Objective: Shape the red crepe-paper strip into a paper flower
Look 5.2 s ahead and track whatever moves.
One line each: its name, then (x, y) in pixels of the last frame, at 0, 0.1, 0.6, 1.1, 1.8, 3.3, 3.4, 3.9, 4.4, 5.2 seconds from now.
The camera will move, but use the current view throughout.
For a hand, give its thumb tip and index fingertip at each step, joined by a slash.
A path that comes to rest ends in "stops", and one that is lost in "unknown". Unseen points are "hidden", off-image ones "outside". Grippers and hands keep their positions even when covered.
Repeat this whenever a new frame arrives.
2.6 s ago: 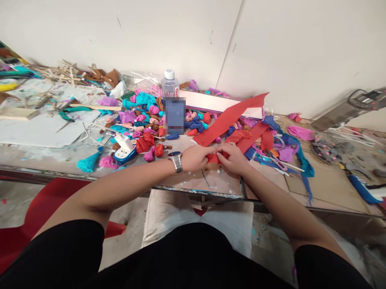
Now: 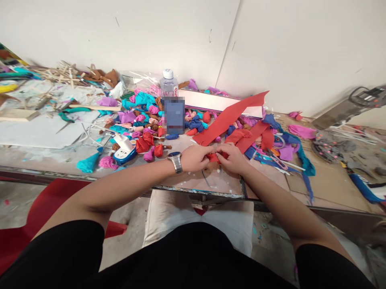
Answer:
short red crepe-paper strip: (213, 157) (213, 157) (212, 161) (212, 161) (210, 158) (212, 161) (212, 161) (211, 161) (211, 162) (204, 164)
left hand: (206, 158)/(210, 158) (206, 158)/(210, 158) (214, 158)/(209, 160) (213, 159)/(208, 160) (209, 159)/(209, 158) (213, 158)/(208, 160) stops

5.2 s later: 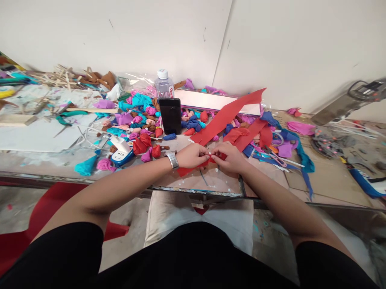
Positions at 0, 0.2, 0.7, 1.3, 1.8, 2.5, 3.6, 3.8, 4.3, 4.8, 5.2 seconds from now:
left hand: (210, 158)/(207, 163) (210, 158)/(209, 163) (214, 154)/(211, 159) (214, 154)/(211, 159) (215, 156)/(208, 158) (209, 157)/(207, 159) (209, 156)/(208, 158) (209, 147)/(200, 152) (176, 137)/(164, 139) (174, 132)/(157, 130) (174, 133)/(157, 130)

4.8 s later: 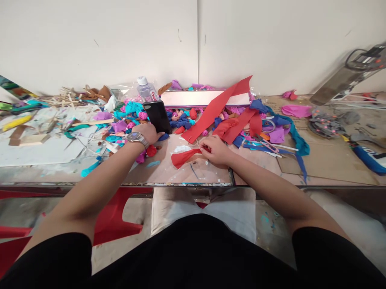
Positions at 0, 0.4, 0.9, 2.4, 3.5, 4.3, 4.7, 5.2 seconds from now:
left hand: (165, 132)/(150, 132) (165, 133)/(151, 132) (167, 131)/(152, 132) (195, 147)/(193, 149) (199, 155)/(196, 156) (196, 156)/(192, 156) (196, 153)/(195, 156) (197, 153)/(193, 155)

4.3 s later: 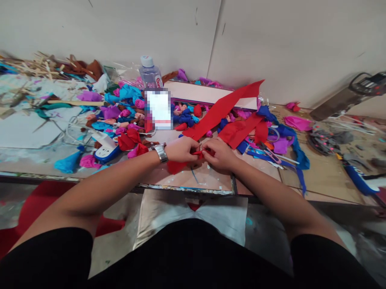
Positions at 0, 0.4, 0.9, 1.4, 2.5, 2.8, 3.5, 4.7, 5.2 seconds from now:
short red crepe-paper strip: (183, 164) (184, 165) (182, 164) (185, 161) (188, 160) (188, 160) (187, 161) (190, 158) (194, 155)
left hand: (199, 158)/(193, 158) (200, 155)/(196, 157) (200, 155)/(195, 156) (201, 153)/(197, 156) (200, 152)/(197, 157) (202, 152)/(196, 157) (203, 148)/(201, 155) (202, 148)/(198, 152) (202, 149)/(199, 151)

